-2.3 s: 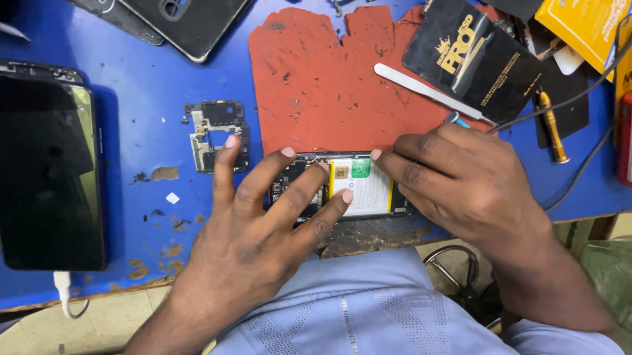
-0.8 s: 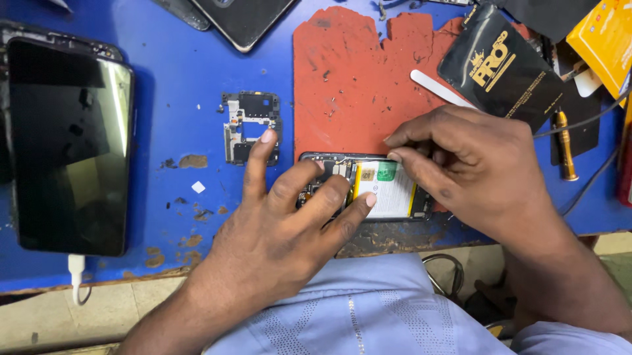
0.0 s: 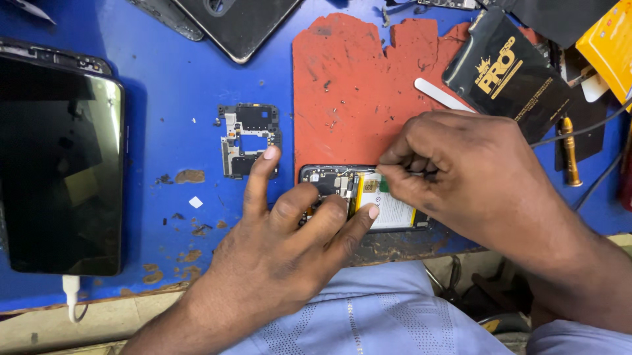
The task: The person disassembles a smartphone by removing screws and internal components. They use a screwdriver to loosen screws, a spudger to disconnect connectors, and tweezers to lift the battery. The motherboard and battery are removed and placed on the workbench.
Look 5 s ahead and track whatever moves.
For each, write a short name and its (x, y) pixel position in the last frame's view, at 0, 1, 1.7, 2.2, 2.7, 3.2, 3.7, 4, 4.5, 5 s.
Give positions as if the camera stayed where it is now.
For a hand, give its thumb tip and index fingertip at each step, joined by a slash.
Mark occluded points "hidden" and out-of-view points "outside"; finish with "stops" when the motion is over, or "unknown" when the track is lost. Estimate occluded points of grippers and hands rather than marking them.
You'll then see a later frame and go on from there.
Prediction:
opened smartphone body: (363, 197) (363, 197) (369, 207) (368, 215) (366, 209) (365, 205) (365, 206) (367, 207) (367, 209) (366, 213)
left hand: (338, 243)/(367, 210) (341, 247)/(365, 212) (356, 256)/(374, 190) (367, 263)/(380, 188) (366, 257)/(375, 180) (365, 255)/(376, 175) (367, 257)/(375, 176) (369, 256)/(378, 179) (367, 256)/(377, 182) (366, 261)/(383, 182)
right hand: (386, 173)/(408, 161) (380, 178)/(399, 163) (400, 206)/(406, 187) (402, 203)/(412, 187) (399, 192)/(403, 183) (407, 201)/(414, 185) (424, 210)/(419, 190) (415, 185)/(433, 178) (402, 196)/(407, 186) (393, 194)/(400, 179)

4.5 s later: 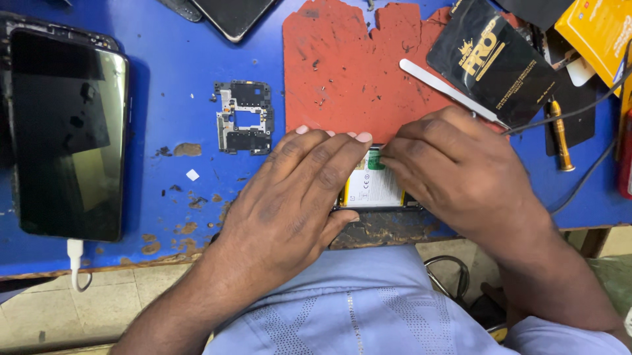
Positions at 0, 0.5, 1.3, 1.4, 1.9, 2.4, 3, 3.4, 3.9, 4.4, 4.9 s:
black packet with gold PRO logo: (492, 63) (492, 63) (492, 63) (492, 63) (492, 63) (492, 63) (492, 63) (492, 63) (485, 50) (515, 34) hidden
left hand: (356, 219)/(361, 138) (355, 224)/(364, 133) (356, 224)/(363, 134) (355, 224)/(369, 145) (354, 219)/(352, 138) (353, 219)/(351, 143) (351, 218)/(358, 143) (355, 215)/(362, 140) (359, 224)/(355, 144) (344, 222)/(338, 145) (342, 224)/(337, 152)
right hand: (388, 162)/(391, 148) (380, 161)/(384, 142) (378, 150)/(382, 138) (376, 146)/(380, 136) (402, 142)/(399, 135) (499, 123)/(502, 117) outside (599, 125)/(608, 119) (469, 100)/(514, 6) (534, 25)/outside (196, 8)/outside

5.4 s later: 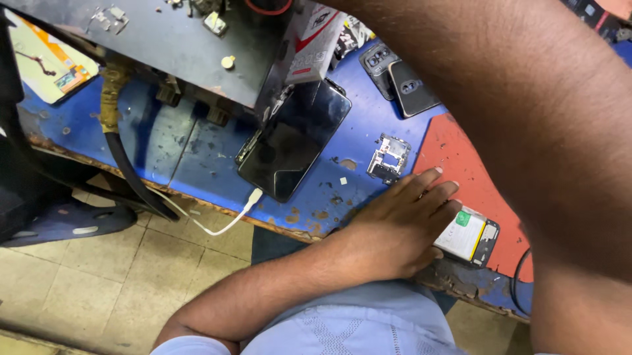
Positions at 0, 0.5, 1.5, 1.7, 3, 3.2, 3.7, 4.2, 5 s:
opened smartphone body: (448, 230) (443, 225) (452, 226) (454, 223) (456, 224) (457, 223) (457, 223) (466, 225) (458, 230)
left hand: (434, 259)/(457, 202) (434, 253)/(450, 206) (440, 256)/(457, 197) (443, 254)/(458, 194) (443, 256)/(460, 195) (443, 255)/(462, 192) (445, 252)/(459, 199) (446, 253)/(471, 196) (438, 253)/(466, 195)
right hand: (402, 89)/(393, 75) (435, 106)/(436, 88) (478, 219)/(485, 213) (480, 218)/(482, 208) (477, 210)/(473, 202) (476, 211)/(474, 201) (483, 209)/(477, 199) (484, 210)/(481, 200) (477, 215)/(477, 205)

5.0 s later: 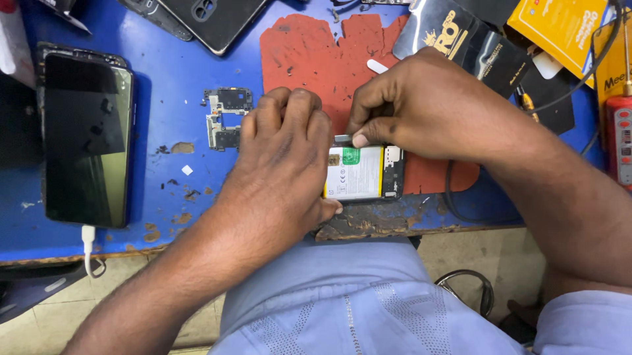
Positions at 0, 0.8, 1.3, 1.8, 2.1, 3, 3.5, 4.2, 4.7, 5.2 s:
white phone battery with yellow edges: (354, 173) (354, 173) (354, 173) (347, 175) (355, 171) (355, 177) (351, 206) (350, 216) (352, 217) (425, 184)
opened smartphone body: (337, 174) (342, 180) (339, 184) (333, 190) (336, 193) (321, 186) (321, 172) (338, 169) (336, 179) (333, 187)
small metal razor blade: (345, 140) (342, 145) (413, 117) (418, 108) stops
left hand: (331, 209)/(321, 128) (332, 215)/(326, 137) (333, 217)/(324, 148) (324, 225)/(319, 151) (324, 224)/(301, 134) (318, 218)/(289, 120) (310, 214)/(292, 108) (319, 209)/(306, 107) (316, 216)/(308, 119) (320, 221)/(305, 125)
right hand: (359, 142)/(358, 128) (359, 146)/(363, 133) (430, 132)/(427, 114) (352, 225)/(339, 155) (353, 224)/(349, 154) (345, 213)/(350, 165) (377, 219)/(359, 208) (356, 221)/(367, 223) (358, 217)/(370, 228) (409, 191)/(425, 177)

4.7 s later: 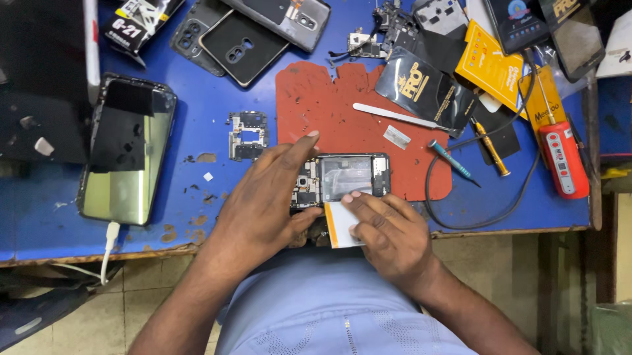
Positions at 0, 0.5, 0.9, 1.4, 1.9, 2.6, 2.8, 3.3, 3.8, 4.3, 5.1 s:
white phone battery with yellow edges: (349, 225) (407, 194) (486, 164) (467, 164) (476, 172) (460, 175) (455, 177) (428, 190) (415, 190) stops
opened smartphone body: (335, 180) (332, 186) (340, 182) (340, 170) (339, 178) (342, 188) (345, 192) (343, 191) (333, 186) (331, 174) (328, 170)
silver tweezers: (399, 116) (399, 116) (399, 116) (399, 116) (399, 116) (399, 116) (399, 116) (399, 116) (422, 111) (452, 104) (369, 178)
left hand: (319, 217)/(314, 131) (322, 221)/(311, 135) (327, 218)/(317, 137) (322, 208)/(312, 134) (301, 185)/(295, 142) (296, 190)/(298, 153) (295, 193)/(300, 156) (296, 195)/(301, 158) (287, 195)/(294, 154) (295, 181)/(298, 155) (327, 215)/(325, 170)
right hand: (354, 220)/(363, 223) (393, 195)/(404, 182) (473, 161)/(487, 144) (454, 163)/(470, 145) (463, 169)/(481, 154) (446, 175)/(470, 158) (440, 178)/(478, 143) (431, 170)/(437, 155) (428, 124)/(421, 103) (413, 122)/(429, 108) (356, 162)/(350, 144)

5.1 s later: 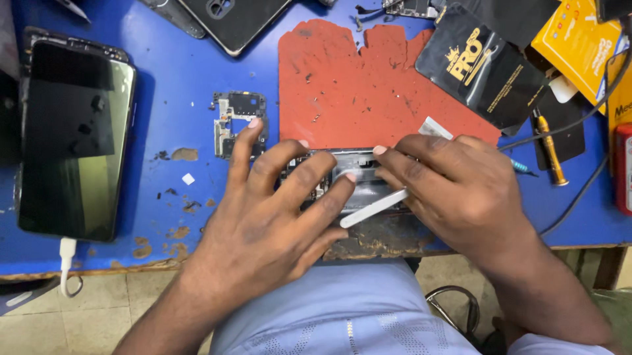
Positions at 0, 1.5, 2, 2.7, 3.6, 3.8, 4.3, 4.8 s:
silver tweezers: (400, 196) (504, 107) (483, 141) (479, 138) (495, 136) (482, 136) (450, 148) (456, 165)
left hand: (342, 236)/(345, 184) (342, 228)/(346, 175) (344, 231)/(347, 180) (343, 234)/(345, 182) (343, 238)/(344, 186) (346, 239)/(345, 189) (305, 204)/(308, 176) (309, 205)/(314, 171)
right hand: (385, 174)/(382, 154) (467, 119)/(464, 115) (417, 151)/(437, 137) (402, 154)/(428, 143) (418, 158)/(452, 144) (409, 160)/(438, 144) (385, 161)/(414, 147) (384, 162)/(412, 143)

